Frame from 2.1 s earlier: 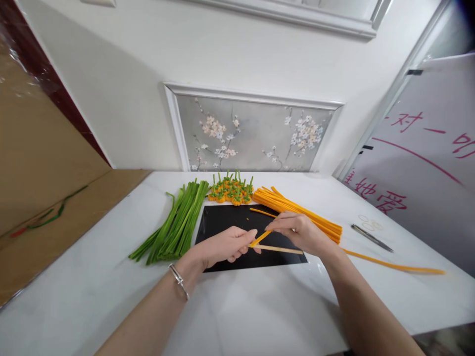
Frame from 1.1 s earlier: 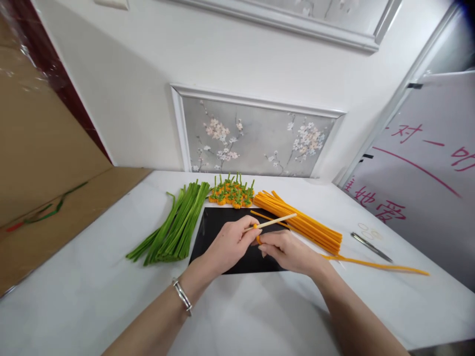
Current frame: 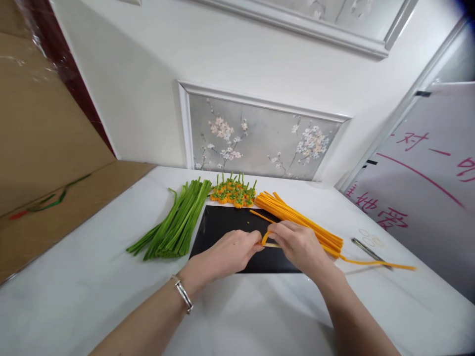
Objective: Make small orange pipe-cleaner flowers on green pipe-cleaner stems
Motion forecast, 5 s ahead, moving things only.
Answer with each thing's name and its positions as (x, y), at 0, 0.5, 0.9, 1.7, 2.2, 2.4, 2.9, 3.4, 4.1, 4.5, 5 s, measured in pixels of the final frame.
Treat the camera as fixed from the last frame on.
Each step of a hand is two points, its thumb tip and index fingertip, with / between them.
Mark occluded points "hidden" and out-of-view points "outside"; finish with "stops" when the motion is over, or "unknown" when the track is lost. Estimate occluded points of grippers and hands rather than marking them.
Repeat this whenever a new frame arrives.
wooden stick: (270, 245) (276, 249) (298, 256) (267, 238) (290, 252) (276, 225) (266, 230) (285, 244) (270, 231) (288, 249) (277, 225)
orange pipe cleaner: (266, 237) (269, 245) (276, 253) (265, 238) (273, 245) (265, 234) (264, 238) (270, 239) (267, 238) (274, 243) (267, 238)
left hand: (261, 246)/(252, 255) (268, 248)/(273, 239) (275, 253)/(281, 250) (254, 239)/(257, 236) (265, 250)/(275, 241) (254, 230)/(263, 230) (249, 235)/(255, 239) (260, 243)/(270, 243) (250, 235)/(263, 234) (260, 248)/(275, 248) (259, 231)/(269, 232)
right hand: (271, 232)/(268, 235) (274, 236)/(277, 249) (274, 250)/(278, 266) (277, 230)/(272, 232) (275, 226)/(278, 236) (269, 245)/(283, 257) (276, 238)/(270, 242) (275, 226)/(272, 232) (277, 240)/(277, 248) (279, 222)/(281, 229) (272, 244)/(274, 252)

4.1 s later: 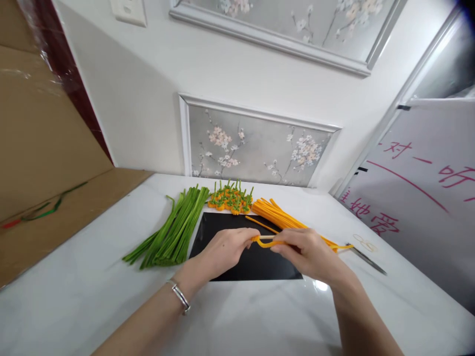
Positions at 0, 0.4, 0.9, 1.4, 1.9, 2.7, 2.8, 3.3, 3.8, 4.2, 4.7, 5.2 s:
wooden stick: (267, 237) (285, 255) (274, 231) (272, 229) (267, 229) (277, 255) (277, 250) (266, 232) (270, 252) (276, 244) (264, 236) (274, 254)
left hand: (248, 242)/(260, 240) (258, 255)/(272, 254) (257, 237)/(267, 238) (252, 238)/(257, 247) (255, 237)/(262, 238) (260, 250)/(266, 258) (259, 247)/(269, 251) (253, 234)/(263, 232) (253, 246)/(262, 251) (255, 241)/(269, 231) (249, 237)/(262, 234) (256, 248)/(266, 255)
right hand: (274, 246)/(274, 254) (276, 228)/(278, 235) (269, 250)/(272, 258) (268, 225)/(268, 244) (266, 234)/(263, 242) (272, 230)/(273, 236) (271, 234)/(276, 245) (259, 271)/(282, 277) (273, 229)/(270, 232) (270, 238)/(275, 249) (270, 251)/(275, 261) (274, 228)/(276, 233)

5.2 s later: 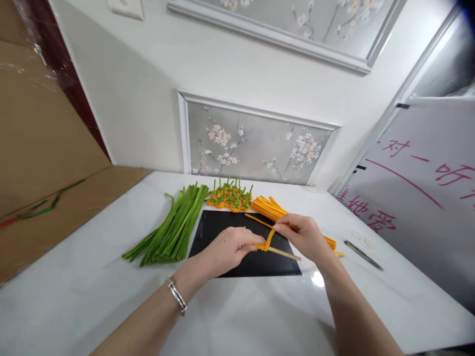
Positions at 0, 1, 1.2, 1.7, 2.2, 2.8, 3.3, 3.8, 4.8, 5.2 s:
wooden stick: (273, 250) (266, 231) (265, 230) (266, 229) (264, 229) (261, 236) (272, 249) (269, 235) (275, 249) (270, 234)
orange pipe cleaner: (267, 243) (256, 236) (257, 232) (257, 232) (259, 235) (258, 239) (266, 241) (259, 243) (267, 242) (262, 240)
left hand: (256, 245)/(266, 251) (262, 243)/(261, 244) (255, 235)/(258, 240) (255, 235)/(254, 241) (254, 233)/(256, 236) (247, 238)/(252, 240) (263, 249)/(260, 251) (260, 238)/(262, 238) (266, 250)/(263, 252) (257, 237)/(263, 232)
right hand: (274, 225)/(275, 230) (269, 224)/(267, 233) (268, 222)/(265, 232) (269, 221)/(267, 233) (267, 221)/(268, 243) (267, 235)/(263, 238) (268, 221)/(270, 229) (265, 255)/(277, 266) (270, 224)/(274, 234) (269, 249)/(277, 263)

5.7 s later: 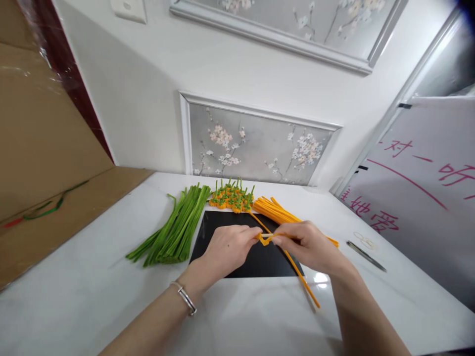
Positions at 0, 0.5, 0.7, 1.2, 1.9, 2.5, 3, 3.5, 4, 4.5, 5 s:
wooden stick: (266, 235) (273, 244) (275, 244) (268, 233) (253, 222) (268, 247) (269, 254) (271, 242) (262, 229) (262, 229) (263, 222)
orange pipe cleaner: (264, 240) (267, 239) (266, 240) (264, 238) (252, 234) (263, 246) (264, 247) (261, 241) (257, 235) (258, 233) (257, 227)
left hand: (256, 238)/(260, 235) (265, 244)/(262, 245) (265, 244)/(263, 245) (260, 236)/(266, 237) (250, 228)/(250, 241) (255, 244)/(258, 254) (257, 252)/(248, 265) (256, 244)/(265, 242) (253, 232)/(257, 238) (252, 234)/(258, 232) (254, 230)/(261, 221)
right hand: (273, 238)/(278, 250) (275, 222)/(283, 235) (271, 232)/(290, 243) (272, 242)/(274, 245) (266, 250)/(264, 261) (269, 229)/(267, 235) (267, 224)/(266, 230) (266, 235)/(274, 246) (265, 251)/(261, 256) (270, 234)/(263, 236) (278, 229)/(270, 230)

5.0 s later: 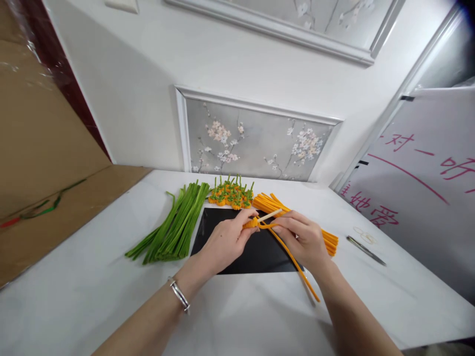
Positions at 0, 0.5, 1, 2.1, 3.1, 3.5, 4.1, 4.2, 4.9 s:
wooden stick: (261, 219) (268, 230) (272, 243) (269, 225) (260, 223) (266, 231) (272, 234) (271, 231) (268, 230)
orange pipe cleaner: (256, 223) (261, 232) (264, 241) (262, 230) (259, 232) (260, 231) (264, 233) (262, 231) (260, 231)
left hand: (253, 227)/(260, 218) (254, 235)/(262, 237) (266, 249)/(256, 257) (260, 232)/(265, 232) (253, 228)/(260, 224) (254, 234)/(258, 229) (263, 235)/(265, 226) (263, 233)/(265, 222) (257, 232)/(266, 231)
right hand: (276, 226)/(269, 227) (273, 220)/(268, 224) (269, 221)/(272, 230) (267, 238)/(271, 251) (270, 249)/(278, 258) (269, 217)/(270, 222) (271, 222)/(281, 235) (270, 229)/(279, 239) (265, 229)/(265, 237)

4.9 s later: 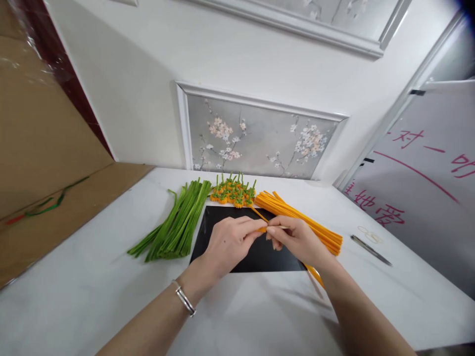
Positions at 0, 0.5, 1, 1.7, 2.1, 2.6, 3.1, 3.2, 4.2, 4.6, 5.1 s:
left hand: (259, 230)/(268, 230) (262, 240)/(265, 244) (262, 236)/(265, 241) (258, 237)/(252, 248) (261, 240)/(254, 248) (262, 237)/(262, 244) (265, 240)/(266, 235) (265, 238)/(265, 239) (260, 232)/(262, 234) (258, 232)/(258, 231) (263, 232)/(266, 236)
right hand: (267, 228)/(267, 236) (271, 232)/(263, 235) (273, 231)/(265, 233) (271, 233)/(265, 236) (272, 232)/(267, 234) (272, 234)/(265, 235) (275, 234)/(265, 235) stops

